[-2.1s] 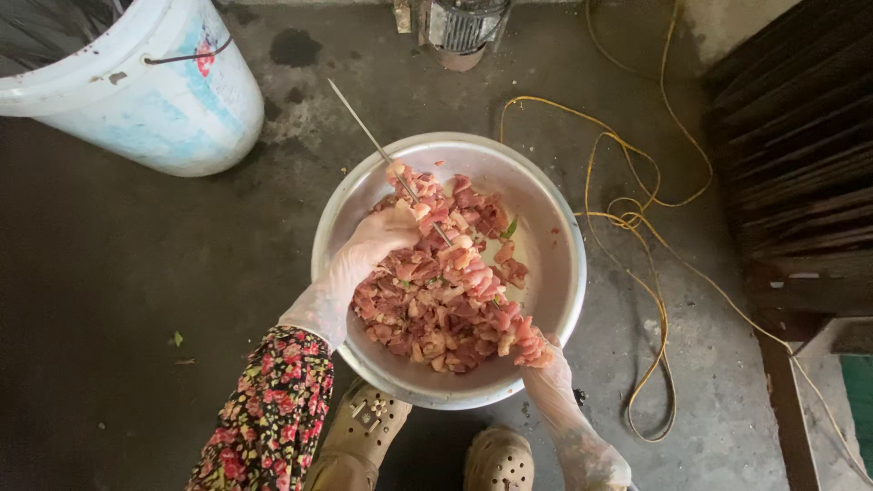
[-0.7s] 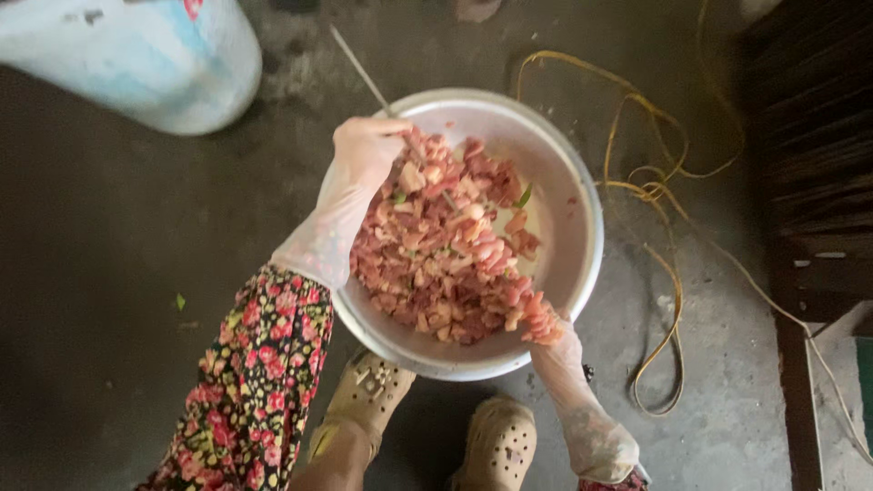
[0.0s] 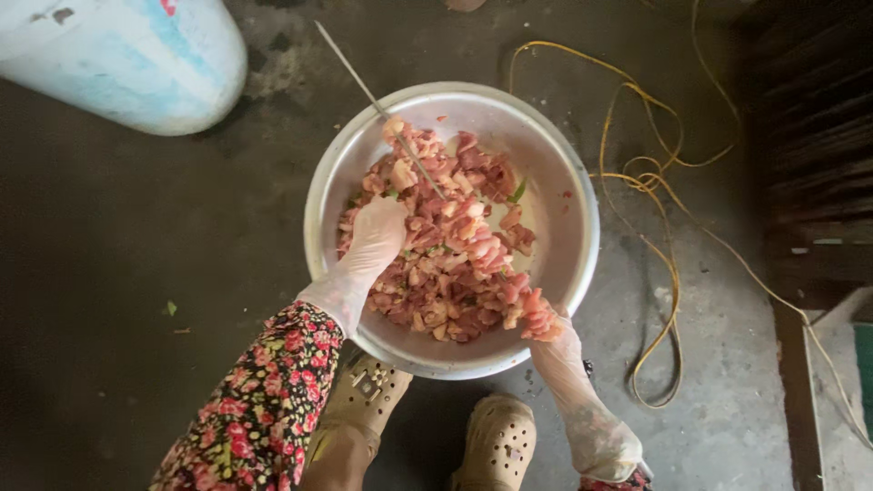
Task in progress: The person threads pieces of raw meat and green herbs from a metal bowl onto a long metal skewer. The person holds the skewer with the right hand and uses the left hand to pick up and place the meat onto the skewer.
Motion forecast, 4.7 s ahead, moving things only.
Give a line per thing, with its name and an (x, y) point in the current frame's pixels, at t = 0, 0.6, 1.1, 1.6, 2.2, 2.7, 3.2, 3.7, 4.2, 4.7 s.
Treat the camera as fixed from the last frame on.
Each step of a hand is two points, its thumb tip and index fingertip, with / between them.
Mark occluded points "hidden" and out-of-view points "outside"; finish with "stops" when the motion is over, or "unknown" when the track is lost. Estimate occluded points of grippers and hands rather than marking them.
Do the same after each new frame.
raw meat piece: hidden hidden hidden hidden (383, 206) (389, 127) hidden hidden hidden hidden
raw meat piece: hidden hidden hidden hidden hidden hidden hidden hidden (385, 146) (408, 129)
left hand: (406, 226)/(401, 217) (375, 152)/(383, 132) (387, 126)/(403, 118) (422, 211)/(438, 200) (381, 210)/(389, 202) (386, 122)/(391, 114) (423, 152)/(439, 152) (427, 244)/(427, 239) (382, 144)/(387, 137) (402, 138)/(417, 129)
right hand: (551, 311)/(547, 292) (534, 317)/(529, 308) (525, 325)/(523, 314) (525, 325)/(527, 312) (526, 327)/(526, 317) (528, 322)/(528, 311) stops

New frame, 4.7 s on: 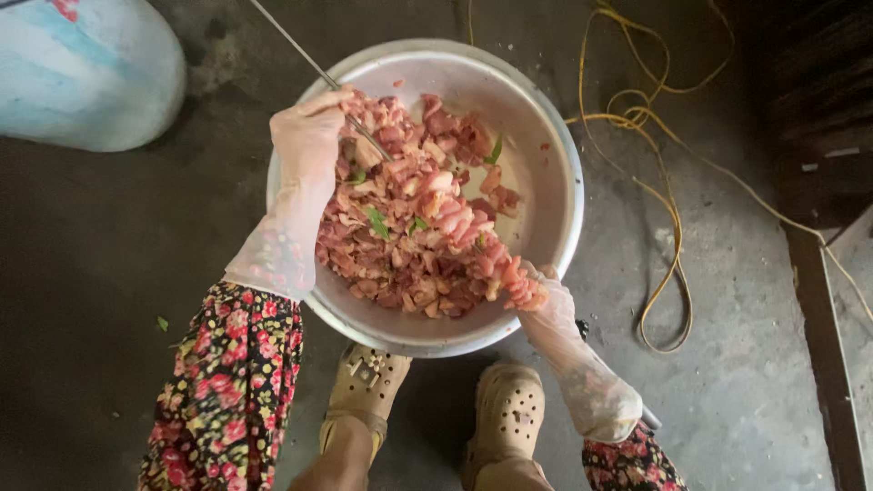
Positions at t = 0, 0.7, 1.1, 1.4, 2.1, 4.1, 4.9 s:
raw meat piece with fat: hidden hidden (354, 184) (324, 118) (361, 113) hidden hidden
left hand: (345, 116)/(359, 104) (430, 241)/(421, 242) (360, 185)/(364, 182) (330, 130)/(332, 120) (358, 148)/(339, 102) (348, 205)/(346, 196) (328, 174)/(337, 165)
right hand: (514, 290)/(513, 273) (516, 289)/(513, 273) (517, 287)/(511, 275) (515, 281)/(515, 271) (514, 284)/(513, 269) (533, 290)/(526, 273) (524, 285)/(522, 273)

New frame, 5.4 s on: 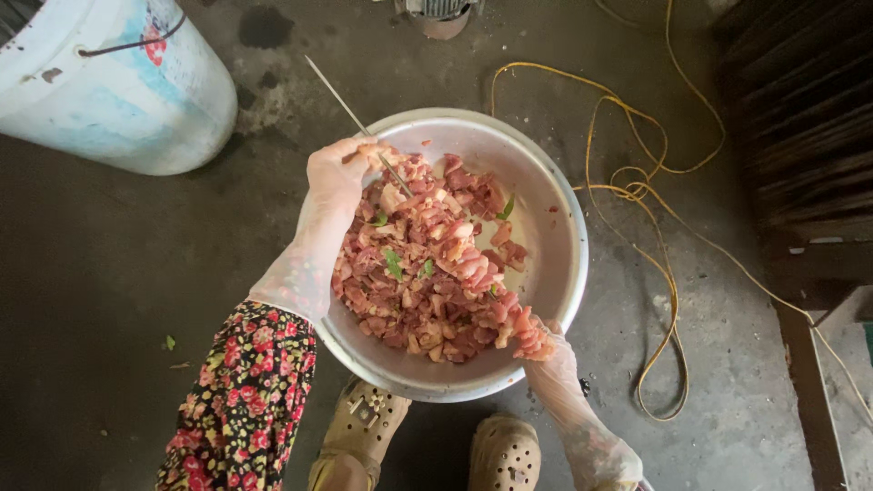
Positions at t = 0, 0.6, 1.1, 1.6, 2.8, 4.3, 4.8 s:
raw meat piece: hidden hidden (362, 180) (366, 145) hidden hidden hidden
raw meat strip: hidden hidden hidden hidden hidden (370, 169) (373, 150)
left hand: (370, 153)/(376, 143) (367, 238)/(376, 230) (360, 178)/(366, 167) (359, 140)/(364, 131) (406, 186)/(424, 182) (367, 166)/(374, 161) (364, 145)/(373, 141)

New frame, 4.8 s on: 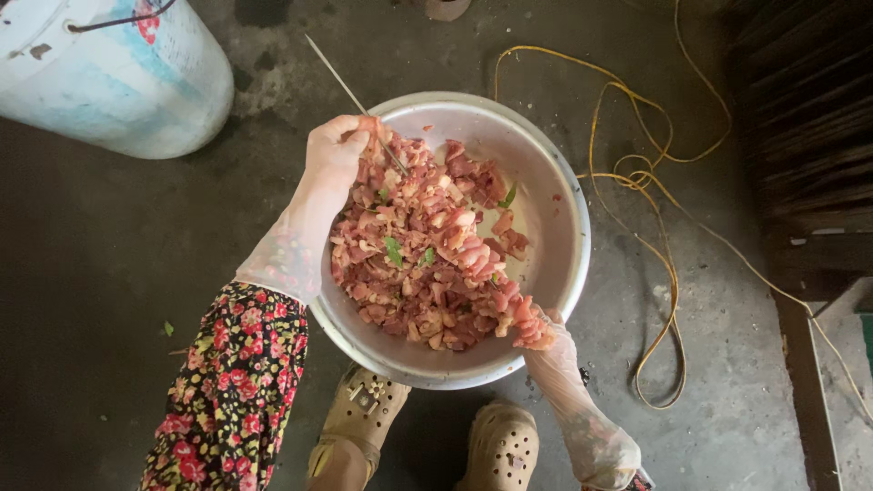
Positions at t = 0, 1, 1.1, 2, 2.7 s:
left hand: (363, 131)/(372, 127) (390, 207)/(395, 185) (380, 196)/(387, 191) (398, 191)/(401, 183) (382, 142)/(387, 133)

